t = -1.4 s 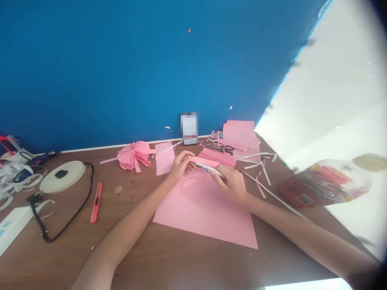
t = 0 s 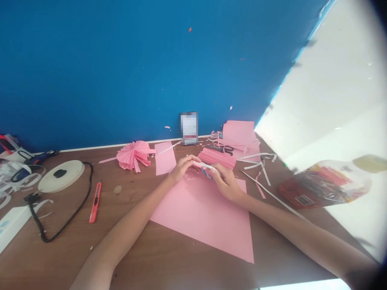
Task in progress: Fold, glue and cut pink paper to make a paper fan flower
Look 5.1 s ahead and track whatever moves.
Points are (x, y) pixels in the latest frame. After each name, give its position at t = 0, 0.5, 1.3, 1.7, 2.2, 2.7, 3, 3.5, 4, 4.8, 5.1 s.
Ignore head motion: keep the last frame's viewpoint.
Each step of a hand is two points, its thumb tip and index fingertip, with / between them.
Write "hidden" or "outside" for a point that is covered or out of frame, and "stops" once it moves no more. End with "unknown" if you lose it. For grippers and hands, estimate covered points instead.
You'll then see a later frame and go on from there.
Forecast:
left hand: (195, 160)/(200, 163) (195, 159)/(199, 160) (195, 161)/(200, 163) (196, 162)/(201, 164) (196, 163)/(202, 164) (197, 163)/(202, 164) (197, 163)/(201, 163) (196, 164)/(201, 165) (194, 163)/(200, 164) (195, 166)/(202, 165) (198, 169)/(204, 167)

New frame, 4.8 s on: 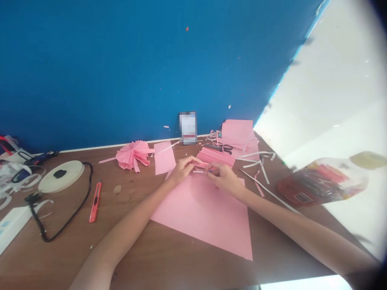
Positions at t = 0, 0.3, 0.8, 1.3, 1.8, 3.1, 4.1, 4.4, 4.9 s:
left hand: (194, 165)/(200, 164) (196, 168)/(203, 166) (197, 169)/(204, 166) (198, 168)/(204, 165) (198, 165)/(204, 165) (194, 159)/(196, 155) (193, 159)/(197, 156) (193, 159)/(195, 157) (196, 169)/(201, 162)
right hand: (208, 174)/(207, 175) (209, 171)/(208, 175) (209, 171)/(207, 174) (209, 171)/(206, 174) (208, 170)/(206, 172) (229, 162)/(229, 159) (228, 161)/(229, 159) (228, 162)/(225, 159) (225, 162)/(226, 163)

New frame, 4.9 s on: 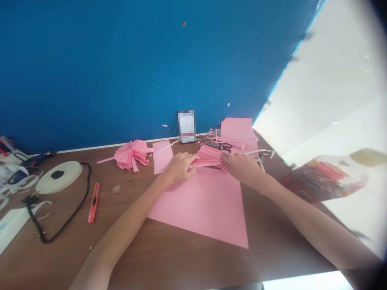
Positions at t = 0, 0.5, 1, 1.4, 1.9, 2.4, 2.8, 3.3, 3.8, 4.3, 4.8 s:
folded pink paper strip: (204, 163) (201, 169) (187, 183) (186, 186) (187, 184) (189, 170) (190, 168) (194, 165) stops
white tape roll: hidden hidden (216, 164) (217, 166) (217, 157) (213, 163) (210, 171) (218, 173) stops
left hand: (195, 169)/(200, 161) (203, 172)/(204, 175) (206, 170)/(202, 176) (206, 175)/(206, 180) (203, 167)/(205, 174) (189, 155)/(194, 152) (188, 159)/(193, 150) (194, 161)/(190, 147) (194, 160)/(192, 148) (189, 154)/(195, 153) (186, 152)/(196, 154)
right hand: (224, 161)/(225, 161) (210, 170)/(209, 167) (214, 171)/(211, 171) (211, 172)/(210, 173) (216, 168)/(210, 169) (209, 169)/(205, 159) (209, 174)/(201, 167) (211, 180)/(207, 178) (212, 171)/(205, 170) (208, 174)/(203, 166) (208, 178)/(199, 170)

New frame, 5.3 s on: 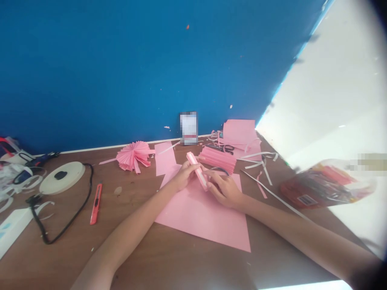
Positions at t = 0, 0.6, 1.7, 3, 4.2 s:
folded pink paper strip: (198, 171) (193, 179) (194, 189) (193, 190) (190, 189)
white tape roll: (220, 174) (225, 173) (229, 174) stops
left hand: (200, 164)/(204, 161) (200, 163)/(208, 162) (207, 172)/(204, 189) (206, 174)/(201, 188) (205, 175)/(201, 185)
right hand: (209, 184)/(203, 173) (215, 178)/(210, 170) (213, 175)/(206, 166) (213, 177)/(202, 169) (211, 177)/(202, 172)

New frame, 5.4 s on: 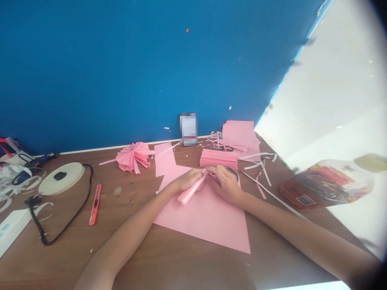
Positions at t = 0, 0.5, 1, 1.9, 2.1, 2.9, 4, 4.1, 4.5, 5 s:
folded pink paper strip: (192, 188) (196, 190) (206, 194) (213, 196) (212, 196) (211, 193) (215, 199) stops
left hand: (205, 172)/(201, 186) (205, 172)/(206, 184) (210, 179)/(213, 181) (208, 175)/(209, 182) (208, 175)/(208, 182) (208, 174)/(213, 170) (210, 180)/(210, 181) (210, 180)/(210, 181) (209, 176)/(213, 177) (209, 174)/(214, 174)

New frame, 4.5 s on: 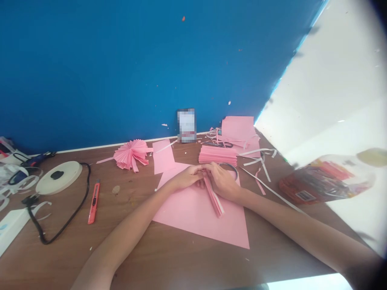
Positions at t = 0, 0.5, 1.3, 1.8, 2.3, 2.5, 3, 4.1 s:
folded pink paper strip: (213, 195) (211, 195) (210, 196) (208, 193) (210, 195) (210, 195) (208, 193) (206, 194)

